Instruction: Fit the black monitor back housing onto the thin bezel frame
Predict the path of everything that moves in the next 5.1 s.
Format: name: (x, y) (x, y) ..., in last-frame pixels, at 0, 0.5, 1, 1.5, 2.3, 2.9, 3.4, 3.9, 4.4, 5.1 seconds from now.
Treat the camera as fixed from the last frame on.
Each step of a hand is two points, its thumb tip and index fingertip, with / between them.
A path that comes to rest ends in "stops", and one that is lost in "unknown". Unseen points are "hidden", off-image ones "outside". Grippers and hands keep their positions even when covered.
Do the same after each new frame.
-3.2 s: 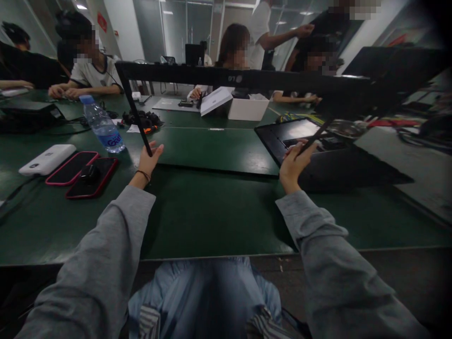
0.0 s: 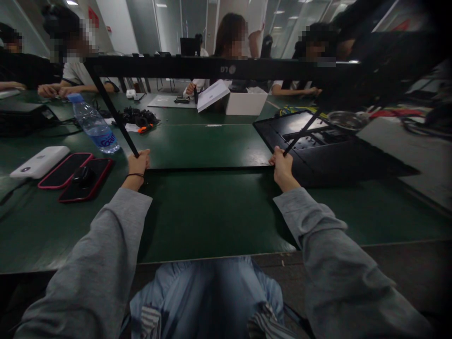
thin black monitor bezel frame: (215, 121) (214, 121) (207, 140) (207, 146) (207, 152) (206, 152) (207, 153) (206, 153) (207, 152) (208, 149)
left hand: (150, 151)/(143, 157) (150, 149)/(144, 156) (152, 155)/(150, 155) (152, 158)/(149, 157) (153, 161)/(150, 161) (156, 159)/(152, 153) (172, 169)/(166, 157) (175, 177)/(170, 161) (175, 177)/(171, 162) (175, 171)/(168, 169)

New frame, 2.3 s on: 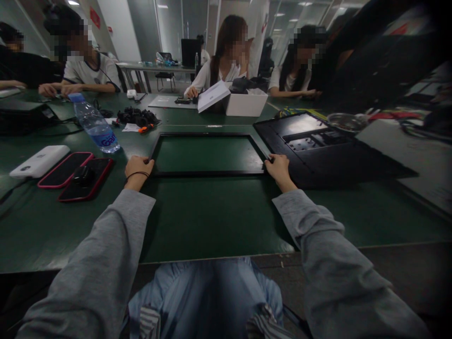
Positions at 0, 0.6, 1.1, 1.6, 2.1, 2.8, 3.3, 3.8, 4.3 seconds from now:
left hand: (153, 161)/(150, 161) (156, 159)/(152, 153) (172, 169)/(166, 158) (175, 177)/(171, 161) (175, 177)/(171, 162) (175, 172)/(168, 169) stops

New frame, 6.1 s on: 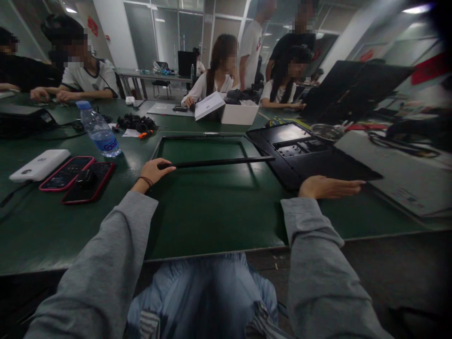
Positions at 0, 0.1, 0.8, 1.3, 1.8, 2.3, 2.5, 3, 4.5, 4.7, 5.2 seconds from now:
thin black monitor bezel frame: (208, 148) (208, 146) (210, 128) (208, 127) (218, 145) (218, 145) (217, 149) (212, 150) (211, 151) (208, 151) (207, 152)
black monitor back housing: (302, 152) (300, 152) (287, 155) (219, 153) (217, 150) (217, 150) (217, 150) (213, 151) (211, 152) (208, 152) (207, 153)
left hand: (174, 168)/(169, 166) (174, 167)/(169, 164) (172, 159)/(167, 156) (172, 160)/(167, 156) (181, 169)/(177, 164) (180, 174)/(176, 170) (181, 174)/(176, 170) (175, 166)/(171, 168) (157, 162)/(153, 159) (153, 161)/(148, 158) (151, 159)/(148, 160)

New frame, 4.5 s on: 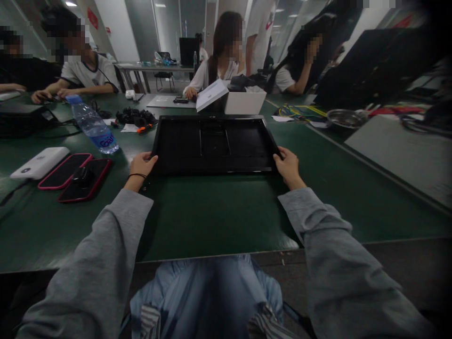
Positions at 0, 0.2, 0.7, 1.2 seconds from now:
left hand: (156, 158)/(153, 154) (152, 156)/(147, 154) (150, 154)/(147, 155) (141, 154)/(142, 150)
right hand: (272, 155)/(274, 146) (269, 155)/(270, 146) (269, 153)/(268, 145) (291, 154)/(288, 148)

